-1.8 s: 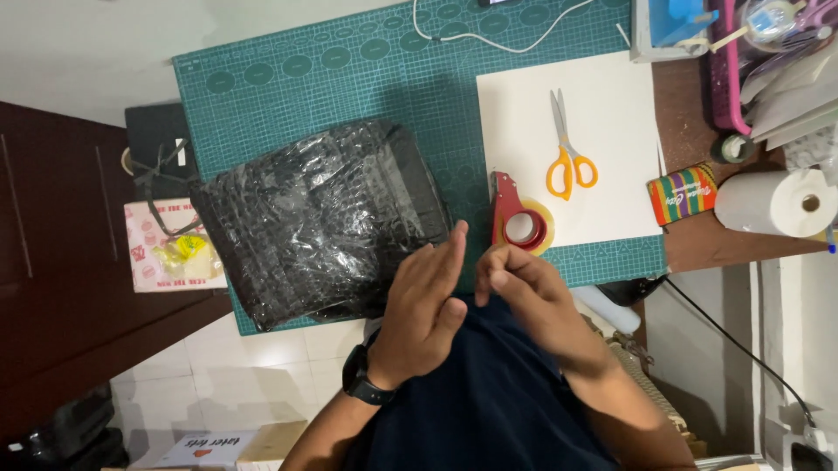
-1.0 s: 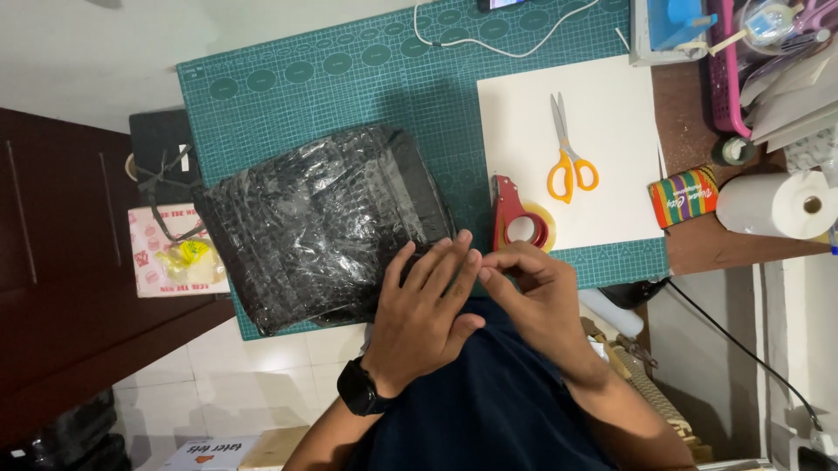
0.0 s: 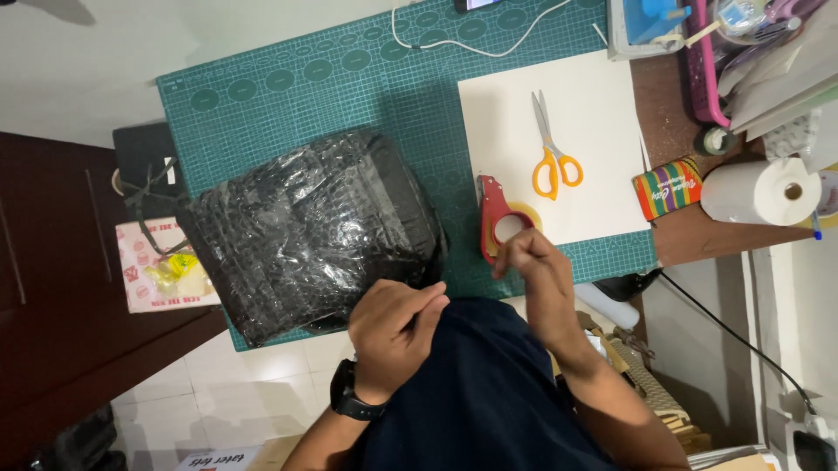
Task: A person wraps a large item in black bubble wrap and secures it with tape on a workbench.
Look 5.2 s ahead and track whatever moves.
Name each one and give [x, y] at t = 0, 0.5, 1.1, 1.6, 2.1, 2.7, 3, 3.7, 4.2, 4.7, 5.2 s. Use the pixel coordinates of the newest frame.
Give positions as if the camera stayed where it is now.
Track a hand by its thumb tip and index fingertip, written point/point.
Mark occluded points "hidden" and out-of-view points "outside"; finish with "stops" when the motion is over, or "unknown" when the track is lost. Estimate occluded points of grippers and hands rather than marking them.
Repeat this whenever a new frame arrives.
left hand: [444, 296]/[444, 292] [440, 290]/[442, 286] [448, 293]/[462, 260] [450, 316]/[472, 268] [464, 323]/[483, 270] [476, 329]/[489, 268] [483, 334]/[492, 269] [475, 327]/[490, 274] [423, 297]/[439, 322] [258, 298]/[241, 311] [142, 328]/[142, 311]
right hand: [514, 256]/[507, 269] [565, 226]/[554, 236] [486, 285]/[491, 270] [479, 295]/[476, 279] [484, 281]/[486, 282] [490, 283]/[487, 277] [483, 292]/[482, 281] [498, 273]/[502, 269] [577, 223]/[577, 248] [598, 214]/[594, 221] [536, 215]/[524, 213]

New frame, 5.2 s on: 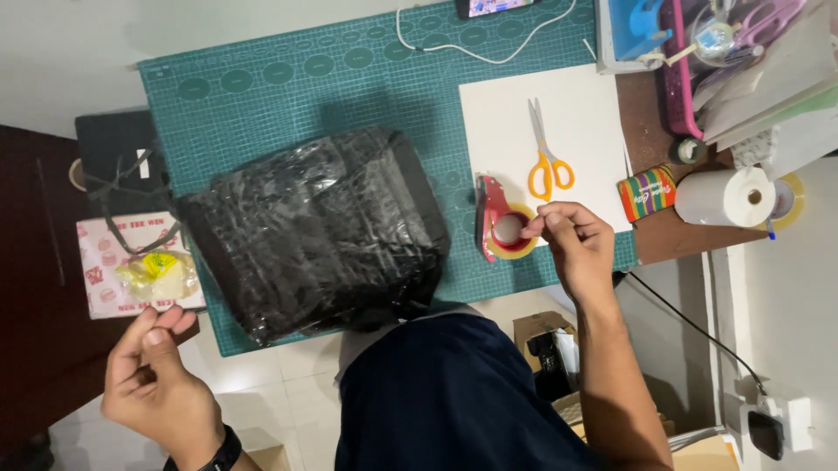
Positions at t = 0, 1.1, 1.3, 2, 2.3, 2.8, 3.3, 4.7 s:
left hand: [153, 327]/[150, 310] [377, 335]/[380, 331] [368, 355]/[372, 344] [369, 350]/[360, 349] [378, 352]/[379, 346] [370, 367]/[378, 371] [226, 318]/[255, 338] [207, 278]/[189, 263]
right hand: [550, 214]/[539, 212] [391, 330]/[395, 330] [384, 338]/[379, 335] [389, 341]/[374, 323] [387, 336]/[375, 319] [382, 360]/[390, 347] [408, 326]/[422, 327] [445, 196]/[444, 174]

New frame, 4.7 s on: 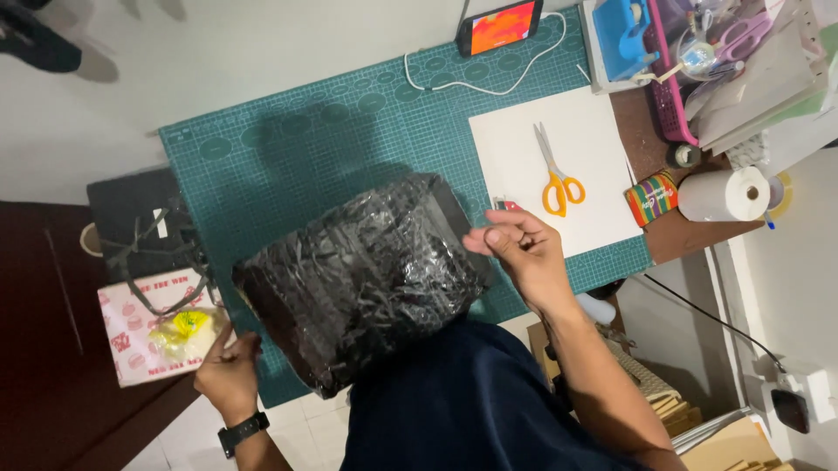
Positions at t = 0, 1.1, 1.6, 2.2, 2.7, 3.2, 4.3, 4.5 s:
box wrapped in black bubble wrap: [360, 277] [360, 281] [355, 349] [380, 288] [381, 256] [382, 241] [380, 248] [376, 258]
left hand: [248, 335]/[228, 322] [215, 398]/[223, 379] outside/[97, 444] [250, 313]/[214, 272] [234, 228]/[211, 207] [292, 131]/[268, 91] [356, 133]/[368, 116] [369, 191]/[382, 181]
right hand: [491, 236]/[486, 215] [459, 191]/[442, 199] [533, 202]/[509, 184] [511, 182]/[478, 173] [468, 224]/[456, 185] [421, 191]/[416, 155] [418, 145]/[421, 129] [403, 168]/[402, 140]

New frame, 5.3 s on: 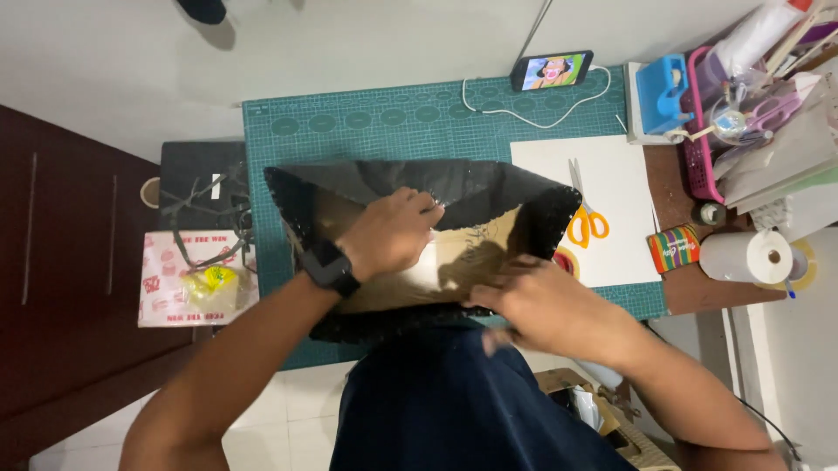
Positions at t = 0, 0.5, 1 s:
box wrapped in black bubble wrap: [422, 249] [408, 232] [401, 226]
left hand: [433, 237]/[434, 215] [438, 249]/[432, 215] [423, 224]/[425, 189]
right hand: [473, 351]/[472, 302] [455, 220]/[457, 214] [454, 216]/[454, 217]

